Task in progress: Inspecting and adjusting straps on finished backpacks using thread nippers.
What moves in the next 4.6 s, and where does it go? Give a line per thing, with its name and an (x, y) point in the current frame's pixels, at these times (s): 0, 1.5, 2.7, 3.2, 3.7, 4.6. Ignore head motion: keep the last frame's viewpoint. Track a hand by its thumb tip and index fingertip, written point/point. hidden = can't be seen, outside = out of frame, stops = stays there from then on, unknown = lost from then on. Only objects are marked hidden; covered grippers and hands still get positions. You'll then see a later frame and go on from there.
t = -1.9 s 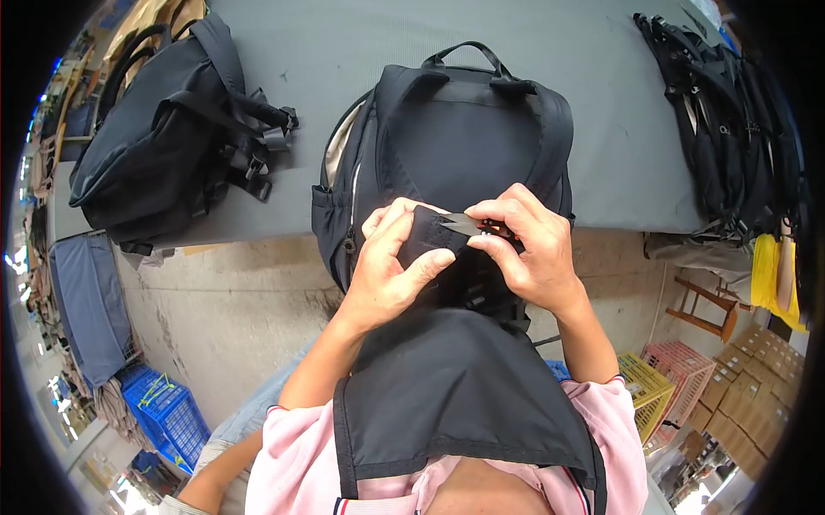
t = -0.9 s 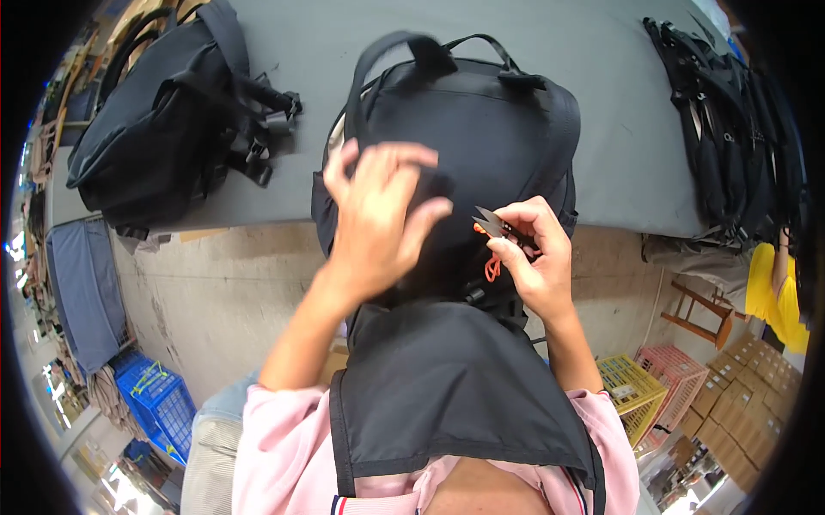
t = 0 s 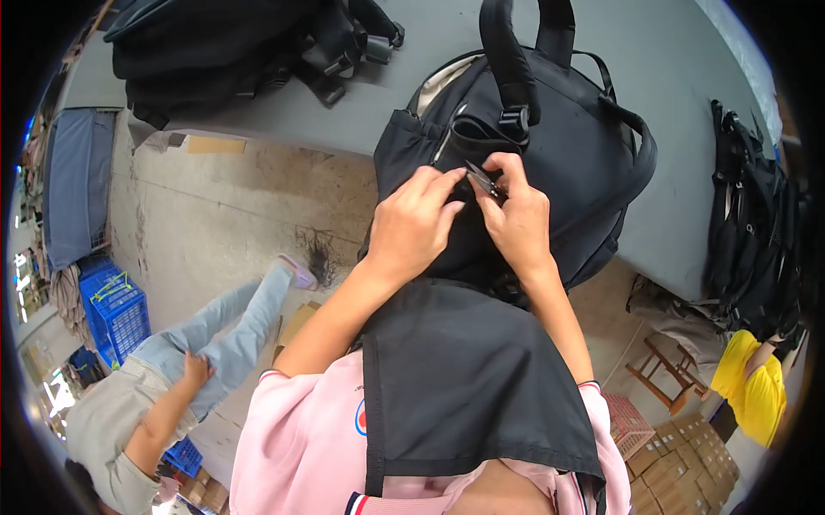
black backpack: (505, 174) (530, 168) (507, 155) (476, 200) (519, 184) (548, 161)
thread nippers with orange cord: (487, 184) (522, 225) (526, 227) (530, 208) (550, 214) (566, 215)
left hand: (454, 205)/(455, 179) (480, 194)/(467, 185) (486, 200)/(473, 191) (499, 201)/(502, 176) (530, 209)/(529, 169) (537, 192)/(521, 189)
right hand: (478, 185)/(492, 167) (512, 225)/(532, 208) (523, 225)/(535, 209) (506, 204)/(510, 178) (549, 175)/(552, 176) (549, 217)/(563, 199)

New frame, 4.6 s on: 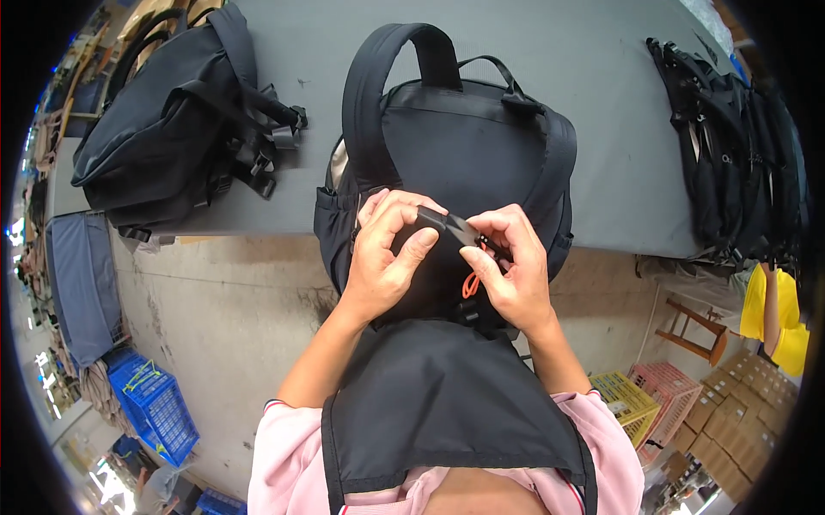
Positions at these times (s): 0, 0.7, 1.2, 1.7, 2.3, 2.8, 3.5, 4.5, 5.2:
black backpack: (446, 197) (446, 201) (446, 202) (424, 211) (427, 208) (401, 229) (435, 184) (472, 185) (473, 185)
thread nippers with orange cord: (482, 241) (478, 240) (487, 241) (482, 230) (433, 271) (500, 252) (457, 226) (537, 290) (495, 290)
left hand: (439, 232)/(429, 231) (432, 246)/(428, 241) (435, 250)/(430, 247) (436, 231)/(446, 219) (353, 246)/(324, 237) (299, 232)/(342, 244) (377, 220)/(366, 245) (446, 238)/(447, 212) (459, 239)/(460, 211)
right hand: (466, 248)/(474, 226) (472, 248)/(472, 223) (477, 249)/(478, 227) (470, 244)/(478, 216) (434, 264)/(421, 249) (498, 234)/(471, 224) (444, 237)/(447, 206) (510, 287)/(520, 279) (522, 310)/(507, 291)

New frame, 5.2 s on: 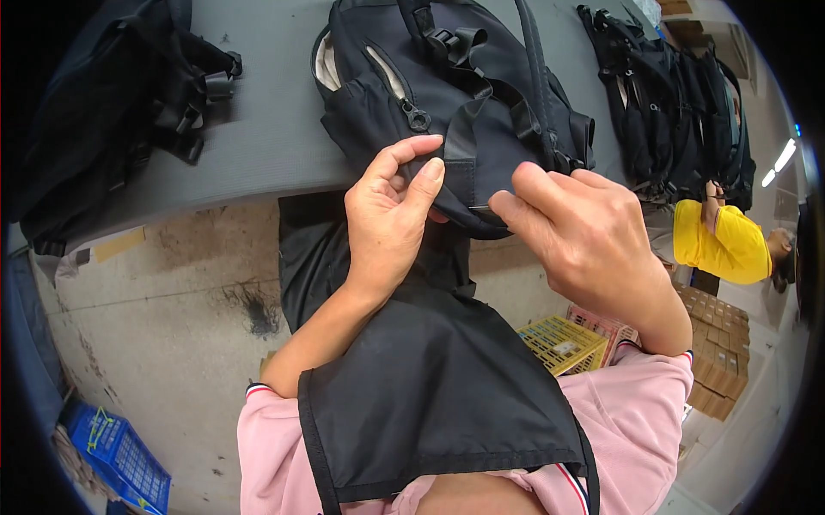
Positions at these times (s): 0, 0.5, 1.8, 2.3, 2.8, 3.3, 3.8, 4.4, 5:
black backpack: (451, 109) (455, 105) (462, 119) (456, 115) (449, 118) (451, 127) (465, 124) (447, 132) (448, 132)
thread nippers with orange cord: (496, 210) (505, 213) (445, 252) (445, 274) (462, 233) (529, 247) (570, 225) (528, 212) (539, 206)
left hand: (444, 164)/(438, 138) (444, 161)/(437, 133) (389, 176)/(368, 126) (381, 182)/(362, 132) (329, 222)/(315, 173) (321, 173)/(305, 177) (506, 190)/(536, 160) (496, 178)/(540, 151) (501, 163)/(523, 158)
right hand: (526, 228)/(514, 207) (527, 229)/(519, 201) (450, 236)/(443, 209) (448, 258)/(429, 223) (443, 236)/(440, 207) (510, 230)/(511, 217) (558, 209)/(557, 201) (504, 199)/(524, 190) (524, 189)/(533, 188)

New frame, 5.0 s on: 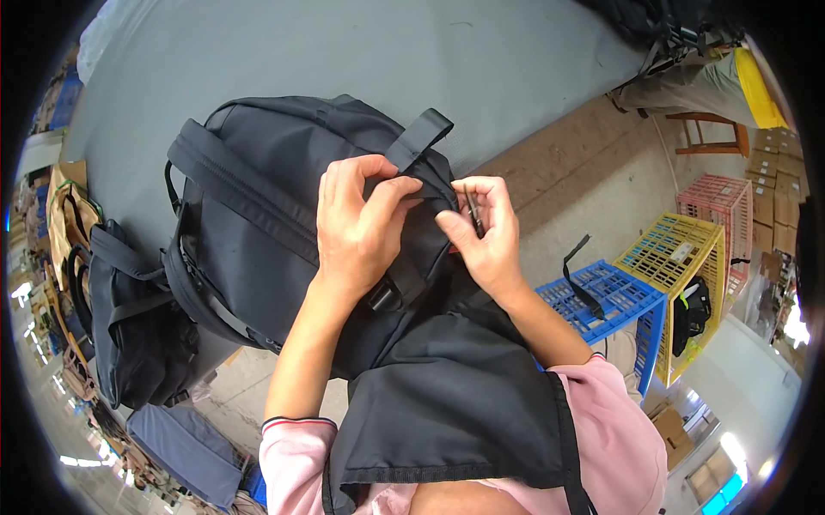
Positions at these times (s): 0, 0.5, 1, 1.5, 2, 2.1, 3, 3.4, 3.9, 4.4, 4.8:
black backpack: (313, 229) (313, 232) (313, 244) (314, 246) (315, 245) (318, 243) (316, 247) (317, 249) (297, 265) stops
thread nippers with orange cord: (474, 214) (470, 228) (472, 217) (483, 213) (487, 211) (483, 213) (490, 208) (527, 242) (413, 266) (419, 249) (422, 263)
left hand: (397, 199)/(404, 186) (396, 190)/(400, 180) (429, 178)/(423, 179) (439, 174)/(424, 144) (435, 176)/(423, 143) (434, 175)/(422, 142) (417, 183)/(404, 133) (285, 253)/(264, 233) (324, 282)/(335, 294) (347, 277)/(358, 294) (346, 281)/(359, 294)
right hand: (436, 212)/(458, 192) (432, 225)/(450, 194) (433, 240)/(448, 219) (479, 223)/(476, 197) (474, 223)/(472, 200) (473, 222)/(472, 200) (475, 211)/(478, 191) (494, 240)/(509, 205) (404, 270)/(385, 256) (394, 252)/(395, 247) (384, 271)/(387, 250)

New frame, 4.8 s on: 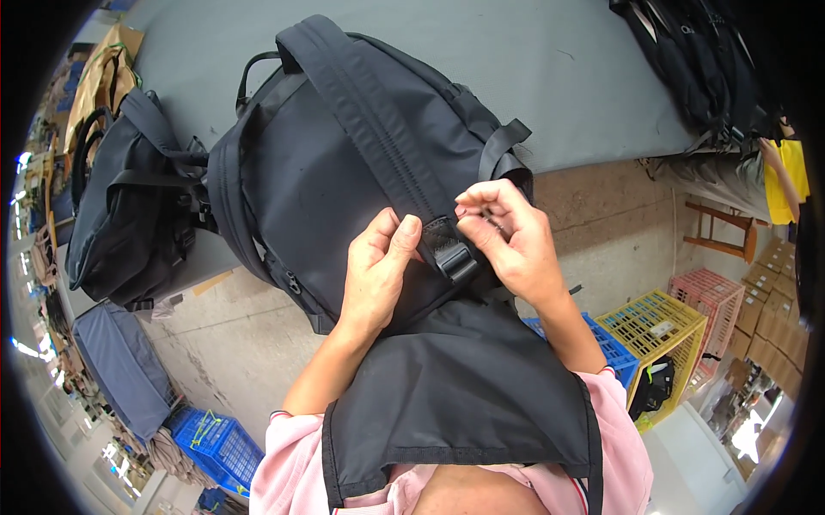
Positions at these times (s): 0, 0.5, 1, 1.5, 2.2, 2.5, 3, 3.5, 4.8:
thread nippers with orange cord: (495, 225) (492, 218) (495, 239) (486, 210) (502, 227) (497, 227) (496, 230) (471, 264) (487, 237)
left hand: (416, 218)/(418, 238) (438, 249)/(419, 224) (442, 242)/(426, 218) (448, 245)/(423, 221) (447, 240)/(422, 219) (449, 239)/(423, 219) (446, 236)/(423, 215) (450, 229)/(428, 217) (443, 232)/(426, 229)
right hand: (457, 221)/(465, 203) (450, 241)/(459, 213) (479, 250)/(488, 213) (464, 219)/(468, 199) (491, 238)/(494, 205) (490, 241)/(495, 206) (491, 243)/(494, 213) (454, 271)/(473, 247) (481, 241)/(480, 218)

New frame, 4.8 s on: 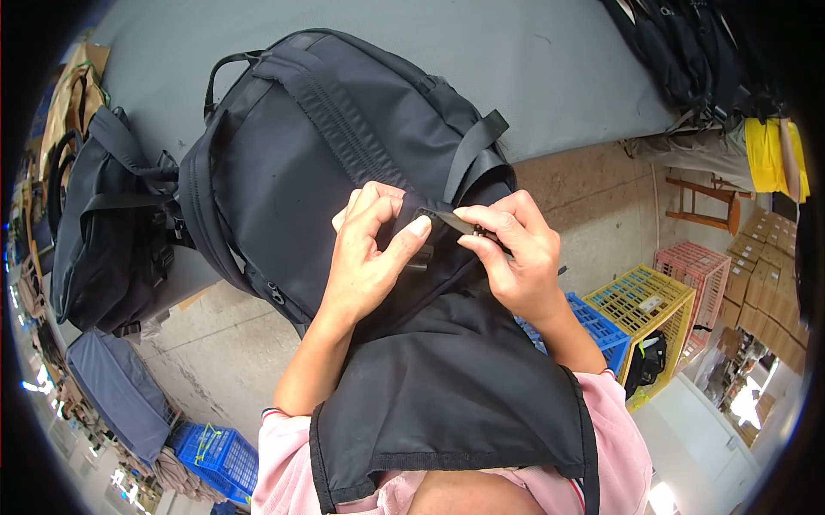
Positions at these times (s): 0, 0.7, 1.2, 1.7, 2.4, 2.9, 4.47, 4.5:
black backpack: (348, 180) (338, 193) (344, 188) (335, 184) (337, 183) (358, 174) (384, 176) (383, 176)
thread nippers with orange cord: (473, 230) (432, 198) (429, 165) (461, 220) (446, 221) (555, 205) (558, 195) (563, 198)
left hand: (427, 229)/(409, 227) (392, 249)/(430, 251) (443, 271)/(418, 257) (418, 249)/(407, 217) (423, 253)/(411, 218) (386, 251)/(352, 260) (516, 155)/(516, 133) (514, 155)/(515, 135)
right hand: (467, 236)/(464, 212) (411, 217)/(395, 172) (412, 182)/(390, 187) (452, 230)/(458, 200) (449, 232)/(446, 207) (528, 199)/(535, 183) (543, 190)/(559, 175) (544, 190)/(559, 176)

